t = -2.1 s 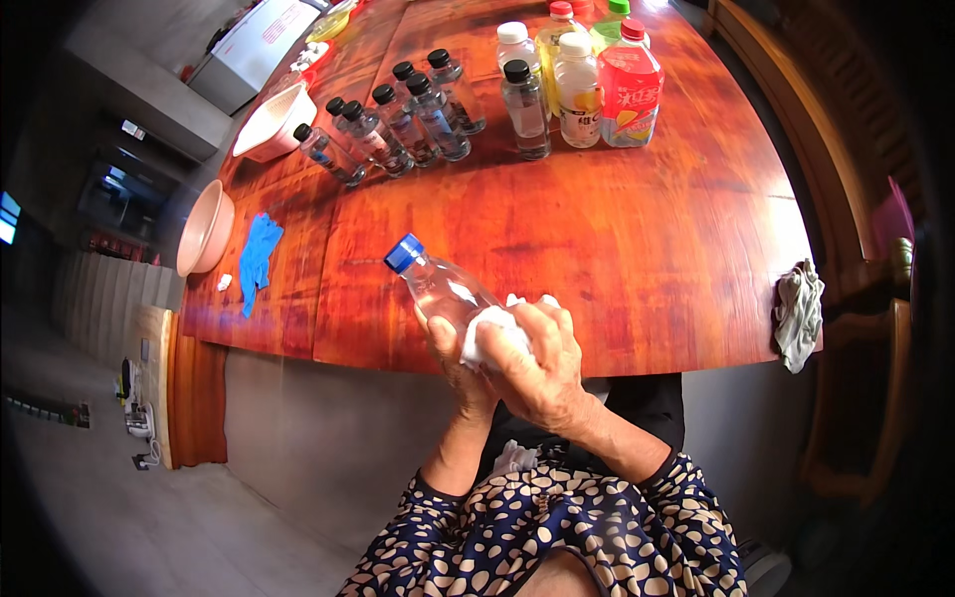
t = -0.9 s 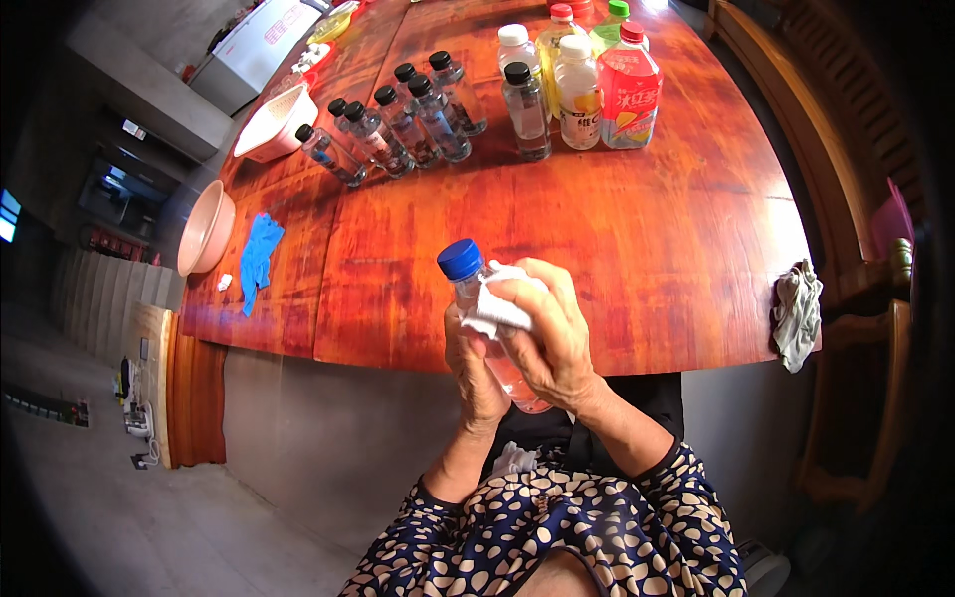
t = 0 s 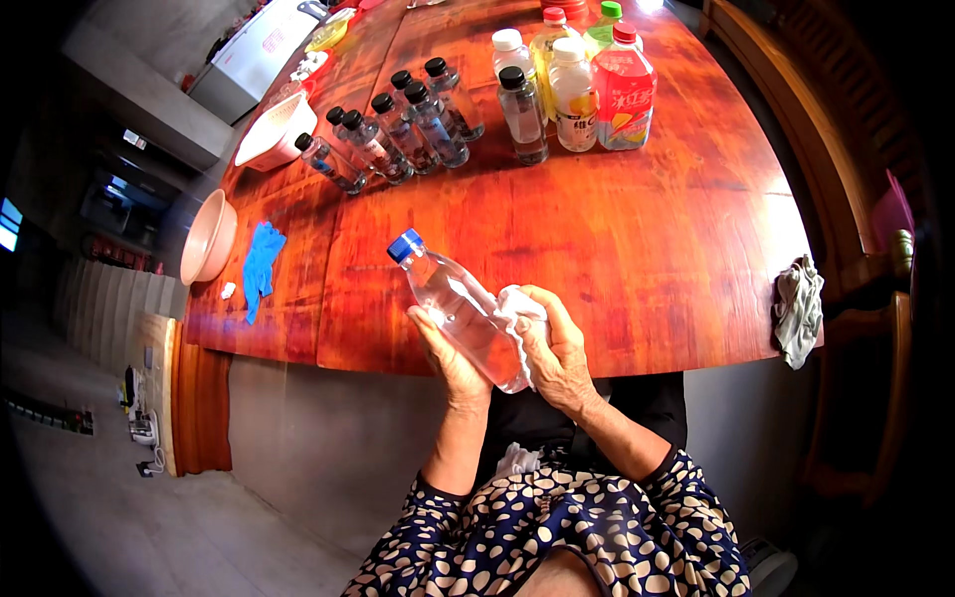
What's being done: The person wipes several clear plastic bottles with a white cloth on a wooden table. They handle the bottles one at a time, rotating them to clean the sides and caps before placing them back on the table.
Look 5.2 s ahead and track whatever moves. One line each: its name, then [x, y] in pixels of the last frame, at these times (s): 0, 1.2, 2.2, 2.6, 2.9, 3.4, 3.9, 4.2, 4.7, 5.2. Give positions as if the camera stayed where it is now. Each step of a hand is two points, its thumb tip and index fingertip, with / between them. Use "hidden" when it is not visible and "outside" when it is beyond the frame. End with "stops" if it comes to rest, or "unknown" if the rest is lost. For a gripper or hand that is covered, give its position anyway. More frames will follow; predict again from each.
clear bottle with blue cap: [466, 315] [468, 301] [489, 196] [546, 143] [566, 134] [553, 122] stops
white cloth: [521, 316] [529, 337] [563, 268] [559, 276] [560, 282] [558, 284] [561, 283] stops
clear black-capped bottle with blue label: [436, 127] [436, 127] [436, 127] [436, 127] [436, 127] [436, 127] [436, 127] [435, 124] [441, 131] [420, 197]
left hand: [402, 313]/[441, 277] [462, 315]/[427, 259] [528, 212]/[460, 182] [584, 169]/[529, 130] [588, 162]/[539, 119] [574, 166]/[534, 132] [476, 137]/[421, 138] [466, 131]/[418, 133] [461, 140]/[422, 142] [443, 209]/[401, 199]
right hand: [515, 333]/[515, 298] [537, 308]/[507, 306] [558, 277]/[565, 263] [560, 285]/[565, 264] [555, 299]/[561, 273] [562, 296]/[563, 272] [563, 295]/[567, 272] stops

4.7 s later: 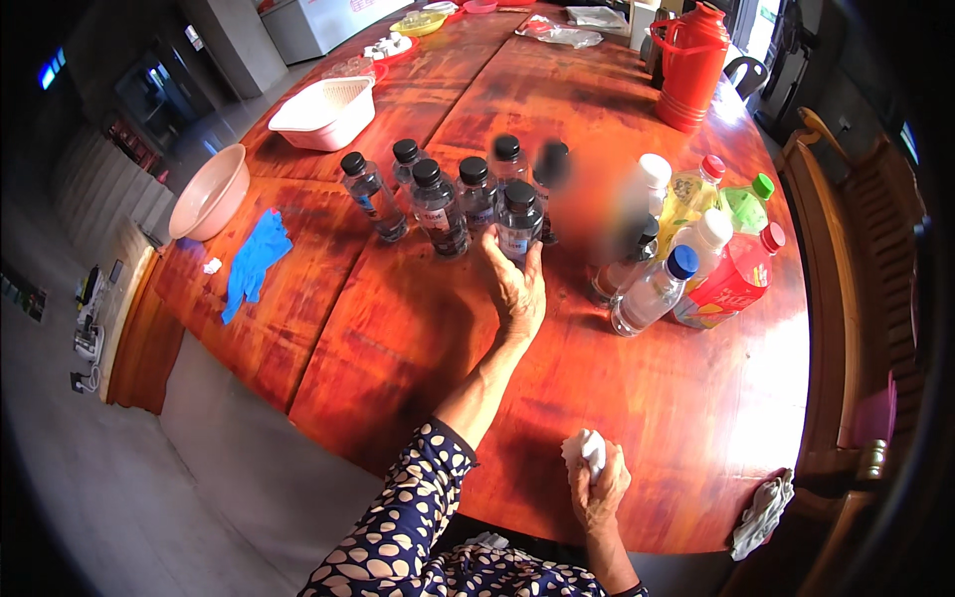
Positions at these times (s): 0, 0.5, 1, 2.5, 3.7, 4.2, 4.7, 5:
white cloth: [585, 452] [582, 453] [574, 449] [616, 455] [591, 465] [605, 454] [593, 492] [578, 476]
clear black-capped bottle with blue label: [519, 224] [467, 297] [453, 332] stops
clear black-capped bottle with white label: [551, 191] [551, 191] [551, 191] [562, 393] [556, 463] [574, 480] [565, 477] [554, 462]
left hand: [536, 245]/[492, 227] [488, 322]/[445, 290] [514, 380]/[456, 344] [568, 372]/[553, 333] [551, 483]/[559, 437] [593, 523]/[569, 454] [619, 489]/[597, 472] [607, 490]/[584, 440]
right hand: [584, 459]/[596, 440] [580, 458]/[595, 441] [571, 459]/[584, 444] [612, 450]/[624, 437] [556, 484]/[580, 468] [617, 446]/[605, 434] [574, 510]/[586, 482] [573, 479]/[585, 459]

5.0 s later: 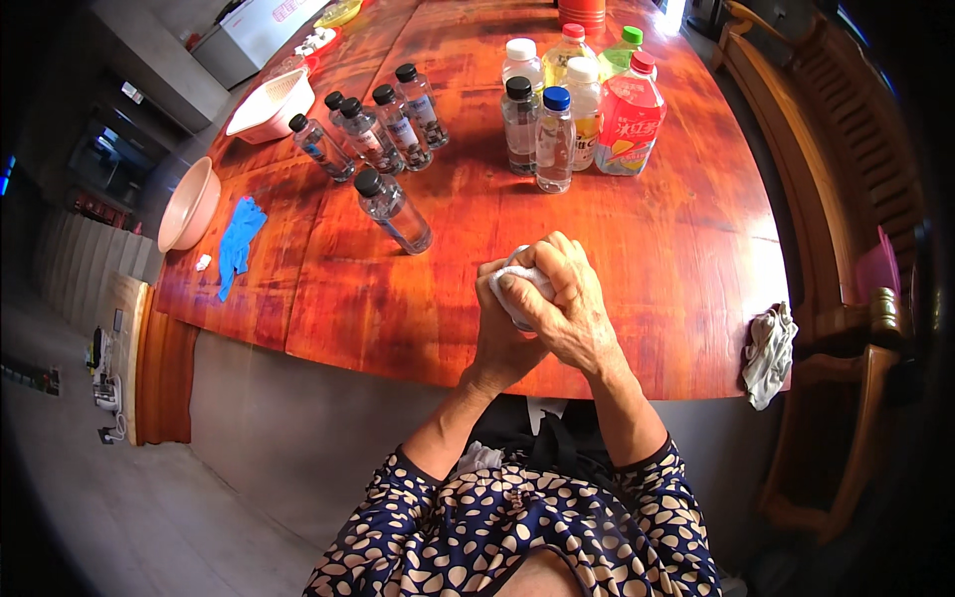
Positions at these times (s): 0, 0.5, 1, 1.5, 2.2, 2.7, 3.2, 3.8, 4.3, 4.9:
white cloth: [518, 287] [588, 269] [531, 299] [509, 309] [495, 274] [479, 270] [493, 310] [505, 315] [521, 326] [488, 323]
clear black-capped bottle with white label: [515, 309] [525, 302] [496, 300] [493, 298] [472, 297] [494, 331] [479, 307] [452, 307] [460, 319] [462, 307]
left hand: [571, 322]/[527, 269] [563, 323]/[510, 272] [530, 327]/[493, 276] [522, 329]/[480, 272] [463, 308]/[449, 270] [431, 318]/[473, 278] [436, 305]/[472, 281] [372, 297]/[437, 269] [363, 302]/[440, 272] [396, 299]/[458, 278]
right hand: [511, 286]/[520, 270] [611, 247]/[610, 225] [532, 293]/[516, 273] [522, 329]/[511, 304] [487, 313]/[498, 267] [487, 302]/[485, 281] [487, 343]/[486, 315] [498, 341]/[507, 296] [528, 309]/[502, 305] [486, 351]/[491, 309]

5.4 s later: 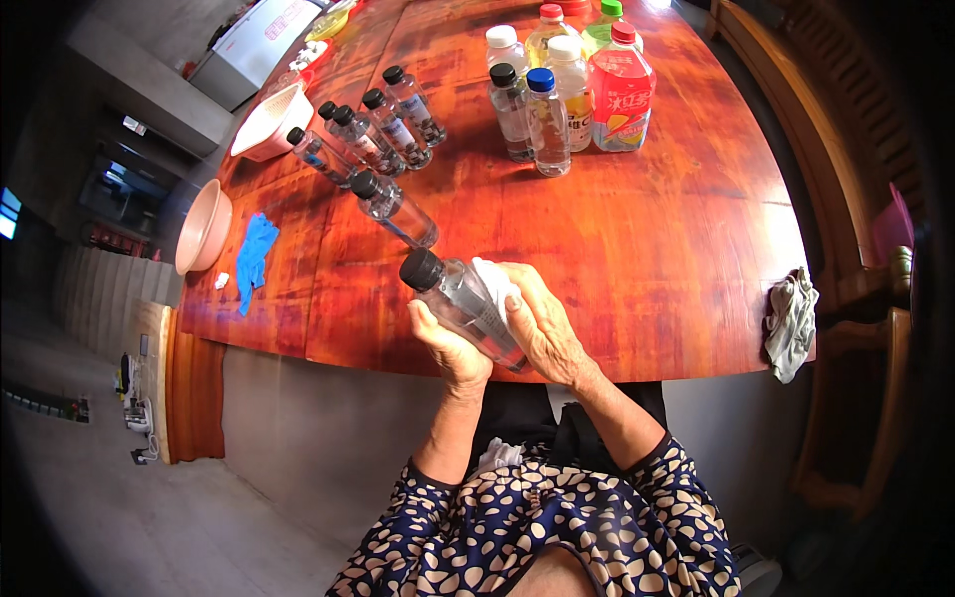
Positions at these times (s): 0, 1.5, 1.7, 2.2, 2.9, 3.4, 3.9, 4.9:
white cloth: [497, 287] [510, 299] [522, 309] [494, 267] [514, 307] [500, 276] [532, 293] [464, 293]
clear black-capped bottle with white label: [467, 310] [490, 310] [500, 314] [514, 330] [478, 306] [513, 325] [500, 305] [459, 325]
left hand: [396, 302]/[446, 269] [500, 307]/[479, 289] [474, 319]/[493, 297] [453, 321]/[484, 276] [413, 306]/[472, 279] [452, 322]/[492, 276] [466, 317]/[485, 283] [459, 329]/[437, 301]
right hand: [509, 296]/[489, 268] [500, 328]/[501, 295] [509, 333]/[512, 306] [515, 275]/[494, 272] [503, 340]/[519, 291] [523, 291]/[498, 278] [514, 321]/[516, 297] [480, 297]/[464, 286]

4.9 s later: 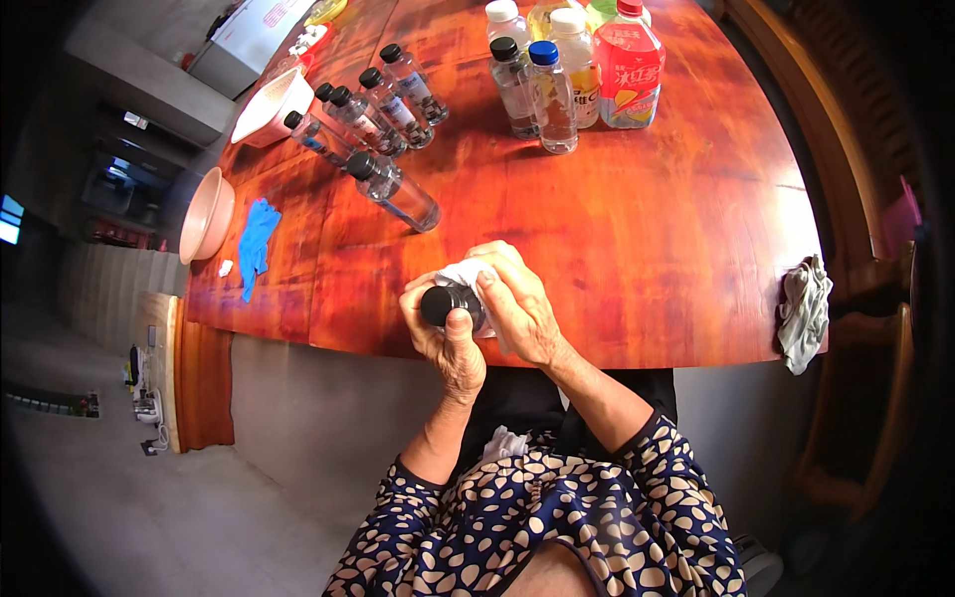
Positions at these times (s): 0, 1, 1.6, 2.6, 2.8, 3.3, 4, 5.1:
white cloth: [466, 276] [479, 295] [446, 354] [459, 335] [446, 334] [459, 331] [453, 342] [454, 297]
clear black-capped bottle with white label: [460, 309] [443, 345] [436, 372] [458, 365] [468, 371] [456, 354] [461, 369] [445, 313]
left hand: [459, 313]/[438, 284] [427, 357]/[396, 337] [454, 407]/[412, 346] [477, 390]/[433, 340] [483, 402]/[453, 351] [484, 373]/[424, 307] [479, 392]/[438, 319] [437, 321]/[441, 283]
right hand: [482, 280]/[465, 268] [487, 295]/[478, 294] [448, 382]/[437, 362] [465, 336]/[452, 334] [457, 338]/[447, 339] [469, 364]/[448, 334] [458, 345]/[456, 339] [462, 300]/[448, 281]

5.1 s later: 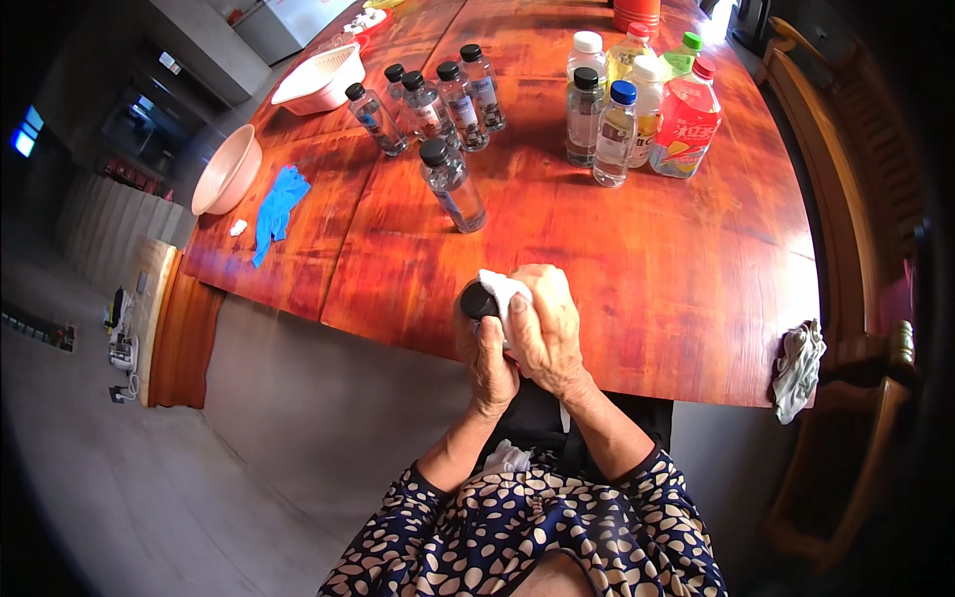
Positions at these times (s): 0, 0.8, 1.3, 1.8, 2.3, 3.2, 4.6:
white cloth: [506, 298] [536, 334] [539, 338] [564, 310] [576, 320] [595, 331] [551, 338]
clear black-capped bottle with white label: [486, 313] [497, 324] [505, 324] [537, 345] [535, 344] [567, 379] [505, 316]
left hand: [481, 320]/[485, 284] [475, 331]/[463, 290] [487, 329]/[497, 295] [510, 347]/[530, 306] [511, 350]/[528, 314] [570, 373]/[577, 331] [445, 314]/[501, 288]
right hand: [512, 303]/[505, 282] [522, 372]/[542, 309] [531, 362]/[549, 307] [559, 317]/[558, 295] [569, 323]/[568, 298] [587, 347]/[583, 326] [532, 369]/[550, 316]

